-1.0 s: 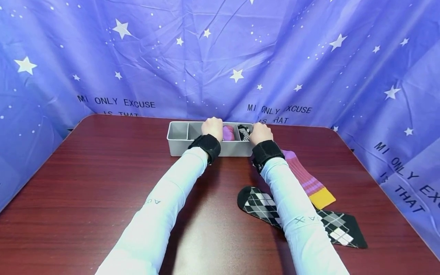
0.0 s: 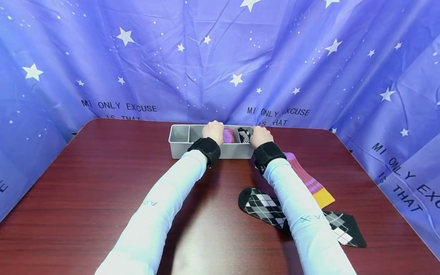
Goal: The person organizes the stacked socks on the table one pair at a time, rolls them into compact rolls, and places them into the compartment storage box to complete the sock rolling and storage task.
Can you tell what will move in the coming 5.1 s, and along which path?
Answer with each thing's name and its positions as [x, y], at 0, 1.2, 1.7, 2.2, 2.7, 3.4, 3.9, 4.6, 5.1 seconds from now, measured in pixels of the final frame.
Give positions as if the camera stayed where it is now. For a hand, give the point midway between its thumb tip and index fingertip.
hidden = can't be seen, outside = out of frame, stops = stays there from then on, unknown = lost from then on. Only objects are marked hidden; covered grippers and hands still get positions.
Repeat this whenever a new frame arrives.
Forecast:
black argyle socks: [324, 222] [225, 209] [207, 209] [204, 212] [204, 210] [203, 208] [201, 206] [200, 206] [201, 210]
left hand: [226, 131] [214, 184] [217, 171] [213, 177] [219, 176] [203, 219] [189, 266] [195, 255] [193, 256]
right hand: [258, 132] [240, 230] [204, 240] [214, 256] [205, 259] [220, 243] [222, 263] [219, 258] [221, 259]

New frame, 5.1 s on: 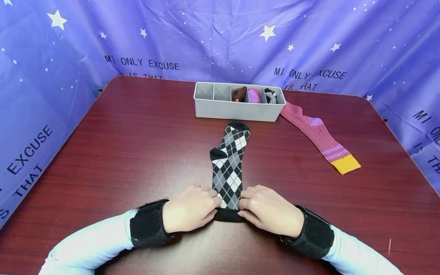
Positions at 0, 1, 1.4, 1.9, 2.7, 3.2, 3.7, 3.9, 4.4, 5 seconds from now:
black argyle socks: [228, 172] [227, 178] [227, 178] [227, 178] [228, 181] [231, 189] stops
left hand: [221, 210] [219, 220] [223, 208] [224, 216] [222, 217] [226, 212] [224, 219] [225, 216] [226, 211] [229, 213]

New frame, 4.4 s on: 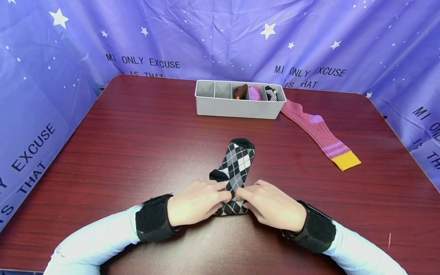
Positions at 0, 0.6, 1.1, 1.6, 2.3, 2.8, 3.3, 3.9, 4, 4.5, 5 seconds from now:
black argyle socks: [232, 187] [234, 188] [233, 188] [234, 192] [234, 190] [234, 189] [232, 199] [233, 197] [233, 197] [230, 198] [235, 196]

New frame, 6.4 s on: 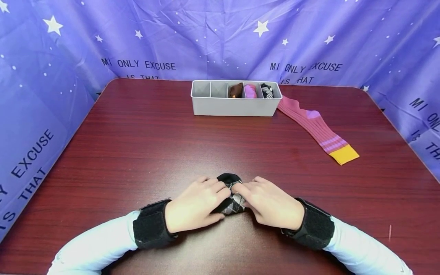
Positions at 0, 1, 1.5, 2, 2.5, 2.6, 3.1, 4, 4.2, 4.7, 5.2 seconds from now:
black argyle socks: [232, 199] [227, 200] [229, 197] [226, 186] [227, 188] [228, 189] [229, 194] [215, 90] [219, 84] hidden hidden
left hand: [232, 207] [228, 193] [228, 194] [228, 171] [232, 185] [234, 188] [237, 191] [222, 89] [224, 79] [230, 86] [232, 89]
right hand: [245, 201] [242, 199] [242, 194] [242, 198] [247, 203] [249, 188] [289, 77] [285, 88] stops

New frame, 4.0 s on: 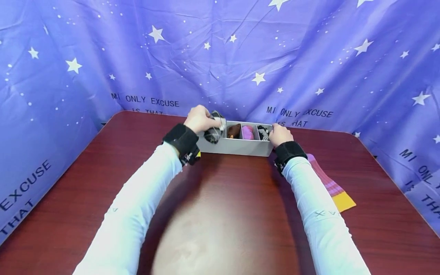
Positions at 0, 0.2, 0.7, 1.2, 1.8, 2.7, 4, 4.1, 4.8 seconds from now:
pink socks with yellow cuff: [319, 171] [319, 171] [319, 171] [319, 171] [319, 171] [310, 168] [240, 204] stops
left hand: [221, 127] [223, 117] [229, 122] [230, 126] [231, 126] [242, 167] [241, 174] [239, 172] [237, 198]
right hand: [280, 127] [279, 128] [279, 129] [279, 128] [279, 129] [320, 186] [243, 236] [241, 233] [249, 237]

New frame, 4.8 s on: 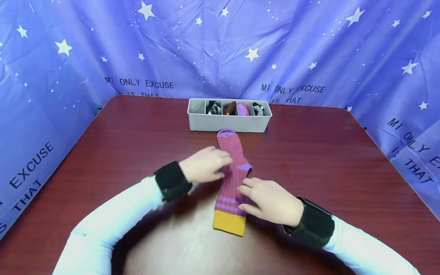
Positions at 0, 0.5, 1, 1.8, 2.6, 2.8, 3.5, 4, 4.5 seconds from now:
pink socks with yellow cuff: [234, 176] [232, 176] [232, 176] [230, 181] [230, 181] [230, 181] [228, 186] [228, 186] [228, 192]
left hand: [233, 172] [218, 229] [227, 226] [226, 220] [226, 223] [227, 220] [225, 215] [223, 219] [224, 212]
right hand: [245, 204] [244, 229] [251, 231] [247, 220] [247, 227] [248, 225] [243, 216] [244, 223] [243, 215]

